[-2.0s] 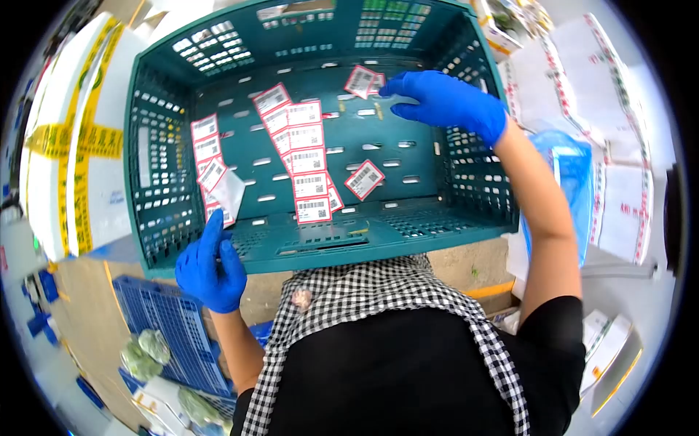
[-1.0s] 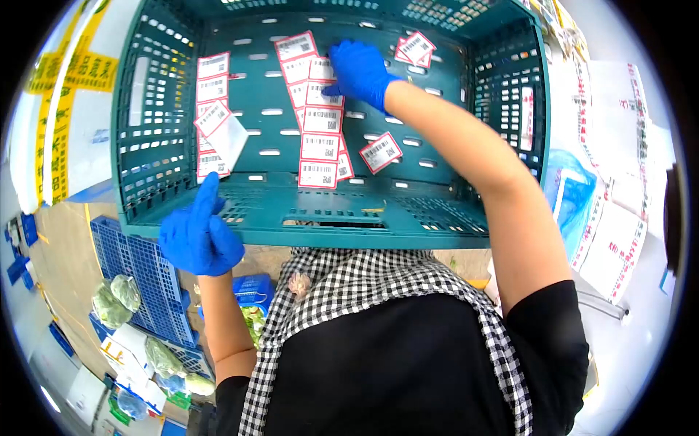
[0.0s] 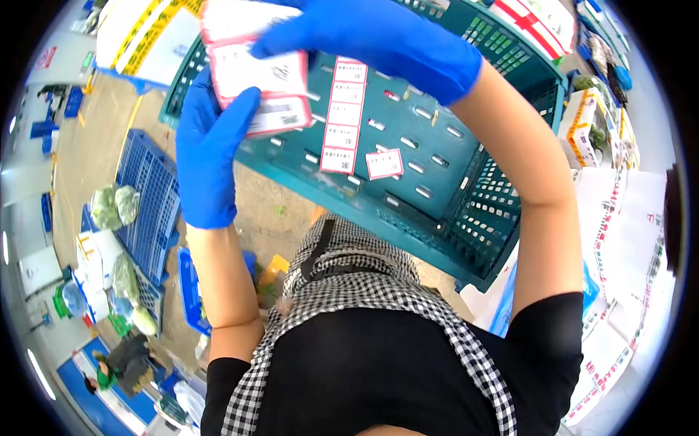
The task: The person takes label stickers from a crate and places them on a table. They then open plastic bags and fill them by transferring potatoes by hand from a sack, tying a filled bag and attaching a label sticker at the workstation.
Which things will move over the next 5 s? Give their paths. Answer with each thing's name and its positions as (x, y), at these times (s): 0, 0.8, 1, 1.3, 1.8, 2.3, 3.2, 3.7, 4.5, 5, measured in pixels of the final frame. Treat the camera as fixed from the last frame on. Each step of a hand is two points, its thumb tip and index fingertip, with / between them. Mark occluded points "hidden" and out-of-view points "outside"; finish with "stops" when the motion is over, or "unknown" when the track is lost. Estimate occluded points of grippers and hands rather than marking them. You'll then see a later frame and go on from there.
strip of red-bordered barcode labels: (258, 68) (183, 328) (180, 355) (169, 352) (254, 414) (305, 403) (305, 418) stops
left hand: (251, 97)/(229, 61) (190, 338)/(187, 326) (191, 361)/(188, 350) (175, 357)/(173, 347) (253, 419)/(255, 415) (301, 415)/(308, 414) (423, 405)/(427, 397) (422, 428)/(423, 421) (392, 414)/(390, 409) (332, 392)/(336, 388)
right hand: (262, 45)/(245, 34) (132, 304)/(135, 300) (136, 341)/(138, 338) (131, 339)/(131, 336) (212, 227)/(218, 226) (211, 337)/(210, 336) outside outside (428, 387)/(432, 377) (324, 402)/(314, 389)

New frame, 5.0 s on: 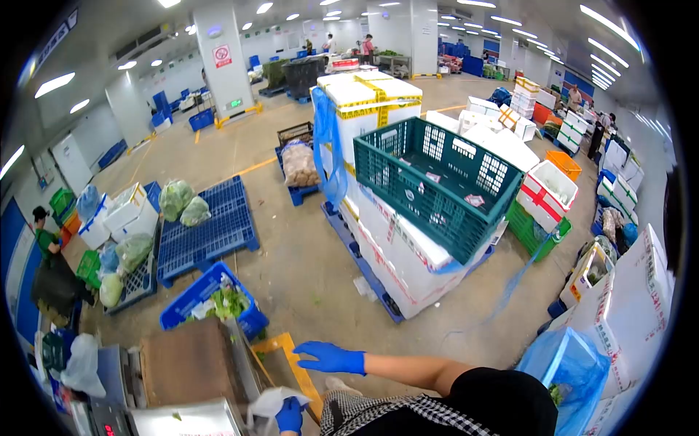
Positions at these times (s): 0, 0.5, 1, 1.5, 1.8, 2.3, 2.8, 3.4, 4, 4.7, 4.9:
translucent white plastic bag: (273, 405) (296, 235) (294, 171) (249, 144) (253, 130) (262, 116) (259, 116) (270, 112) (283, 139) (278, 158) (280, 156)
left hand: (294, 398)/(299, 401) (293, 253)/(293, 251) (281, 183)/(282, 183) (238, 145)/(237, 149) (246, 129)/(243, 130) (256, 118)/(258, 116) (246, 119)/(247, 120) (270, 112)/(275, 108) (268, 136)/(268, 137) (271, 154)/(270, 156) (272, 152)/(273, 154)
right hand: (300, 365)/(296, 351) (318, 229)/(313, 238) (288, 157)/(291, 164) (249, 151)/(252, 153) (263, 136)/(264, 138) (258, 119)/(258, 122) (262, 118)/(264, 118) (272, 110)/(274, 109) (312, 150)/(315, 151) (295, 147)/(299, 145) (294, 146)/(298, 146)

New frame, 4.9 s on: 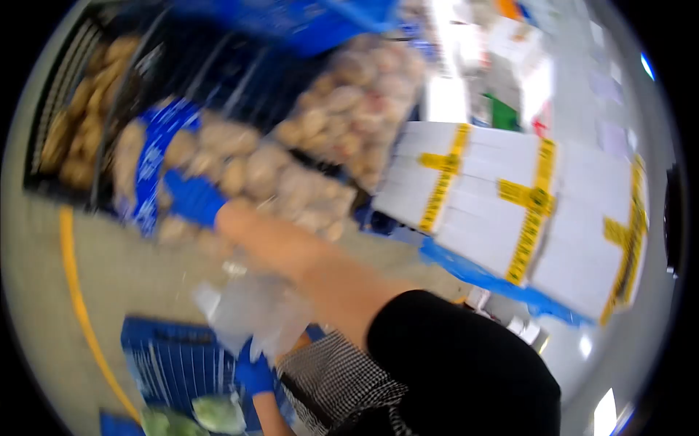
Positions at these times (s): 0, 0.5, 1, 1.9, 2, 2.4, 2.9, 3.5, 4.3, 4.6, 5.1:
translucent white plastic bag: (257, 312) (230, 268) (223, 263) (178, 245) (182, 244) (206, 250) (317, 286) (388, 263) (320, 363) (291, 367) (304, 359)
clear potato sack with blue band: (229, 180) (223, 182) (235, 188) (227, 184) (226, 186) (238, 186) (269, 204) (273, 233) stops
left hand: (261, 352)/(251, 341) (224, 269)/(219, 252) (222, 267)/(211, 254) (209, 206)/(202, 187) (203, 201)/(200, 188) (210, 209)/(201, 199) (383, 279)/(369, 276) (421, 296)/(420, 294) (376, 398)/(372, 387) (319, 385)/(310, 378) (362, 371)/(331, 389)
right hand: (174, 203)/(173, 181) (168, 194)/(167, 169) (171, 192)/(179, 187) (207, 193)/(201, 184) (206, 191)/(201, 185) (210, 202)/(206, 198) (391, 283)/(384, 279) (464, 294)/(461, 284) (342, 368)/(335, 359) (335, 394)/(330, 387) (343, 359)/(339, 357)

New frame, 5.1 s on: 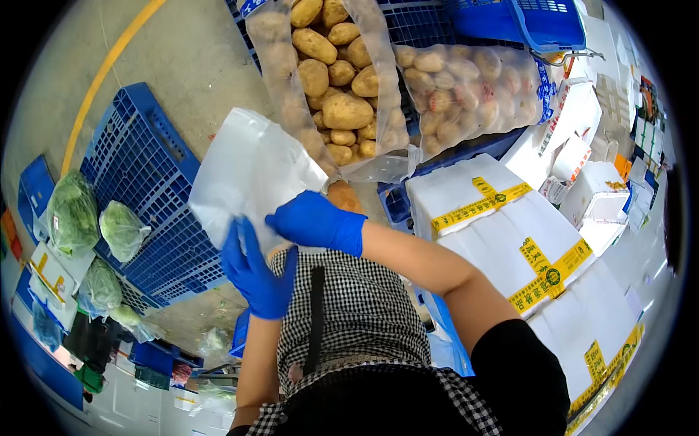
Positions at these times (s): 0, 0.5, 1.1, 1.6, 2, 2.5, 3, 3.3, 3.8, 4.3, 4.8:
translucent white plastic bag: (253, 177) (254, 191) (277, 198) (246, 167) (248, 175) (250, 164) (239, 156) (230, 150) (237, 142) (237, 144) (230, 159)
large roundish potato: (313, 76) (313, 76) (309, 92) (237, 172) (233, 168) hidden hidden hidden hidden hidden hidden
long potato: (315, 45) (315, 45) (315, 45) (315, 45) (309, 80) (242, 164) (241, 149) (236, 140) hidden hidden hidden
small round potato: (341, 73) (341, 73) (341, 73) (341, 73) (337, 72) (333, 71) (231, 169) (223, 156) hidden hidden hidden
oblong potato: (306, 11) (306, 11) (306, 11) (306, 11) (306, 11) (306, 11) (301, 35) (294, 44) (226, 138) (228, 145) hidden
large oval potato: (334, 11) (334, 11) (334, 11) (334, 11) (334, 11) (334, 11) (334, 11) (334, 11) (334, 11) (329, 8) (231, 165)
left hand: (291, 245)/(245, 222) (256, 279)/(249, 267) (239, 249)/(234, 228) (217, 205)/(231, 185) (215, 236)/(215, 209) (216, 227)/(222, 201) (202, 228)/(213, 200) (201, 212)/(216, 184) (211, 207)/(227, 180) (208, 208)/(222, 183) (211, 218)/(219, 190)
right hand: (282, 227)/(280, 222) (277, 199)/(266, 175) (308, 90)/(301, 76) (281, 115)/(281, 115) (293, 70)/(297, 60) (336, 73)/(328, 67) (300, 47)/(300, 29) (284, 44)/(297, 34) (323, 39)/(336, 23) (328, 12)/(325, 9) (284, 111)/(289, 91)

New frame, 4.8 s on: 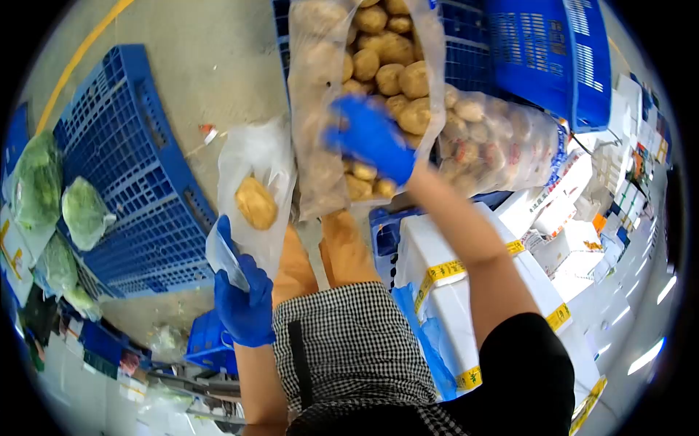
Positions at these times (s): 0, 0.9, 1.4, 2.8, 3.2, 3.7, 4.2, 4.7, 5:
translucent white plastic bag: (253, 191) (202, 294) (252, 422) outside outside outside outside (272, 427) (274, 430)
large oval potato: (256, 203) (181, 340) hidden hidden hidden outside outside (274, 432) (278, 435)
left hand: (221, 276)/(229, 229) (172, 380)/(185, 339) outside/(265, 435) outside outside (280, 434)/(278, 433) stops
right hand: (329, 136)/(340, 109) (253, 250)/(263, 230) (284, 395)/(286, 383) outside outside outside outside (262, 424)/(255, 426) (273, 429)/(273, 427)

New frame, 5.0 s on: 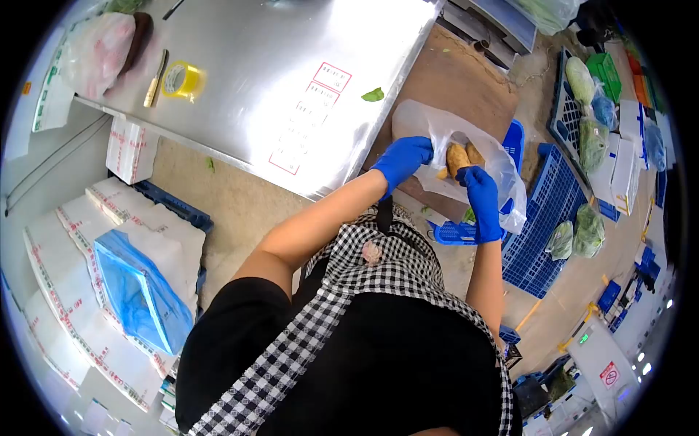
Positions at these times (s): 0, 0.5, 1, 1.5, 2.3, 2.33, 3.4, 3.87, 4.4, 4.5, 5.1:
translucent white plastic bag: (459, 158) (452, 154) (449, 154) (464, 155) (479, 145) (478, 147) (468, 165) stops
large roundish potato: hidden hidden hidden hidden (460, 156) (460, 156) (492, 171) (410, 184) (364, 161) (362, 161) (384, 158)
large oval potato: (458, 159) (450, 156) (447, 158) (473, 156) (472, 132) (472, 132) hidden hidden hidden hidden hidden
left hand: (430, 158)/(438, 154) (425, 157)/(428, 159) (425, 156)/(428, 158) (431, 136)/(443, 132) (444, 143)/(444, 131) (447, 145)/(446, 133) (488, 190)/(489, 126) (406, 200)/(412, 139) (364, 175)/(358, 119) (362, 176)/(353, 118) (443, 191)/(426, 151)
right hand: (466, 171)/(462, 172) (460, 176)/(458, 171) (457, 179)/(457, 174) (466, 185)/(462, 180) (473, 150)/(473, 142) (471, 149)/(471, 143) (512, 172)/(493, 155) (417, 166)/(393, 159) (547, 208)/(549, 198) (549, 212)/(551, 200) (508, 204)/(530, 196)

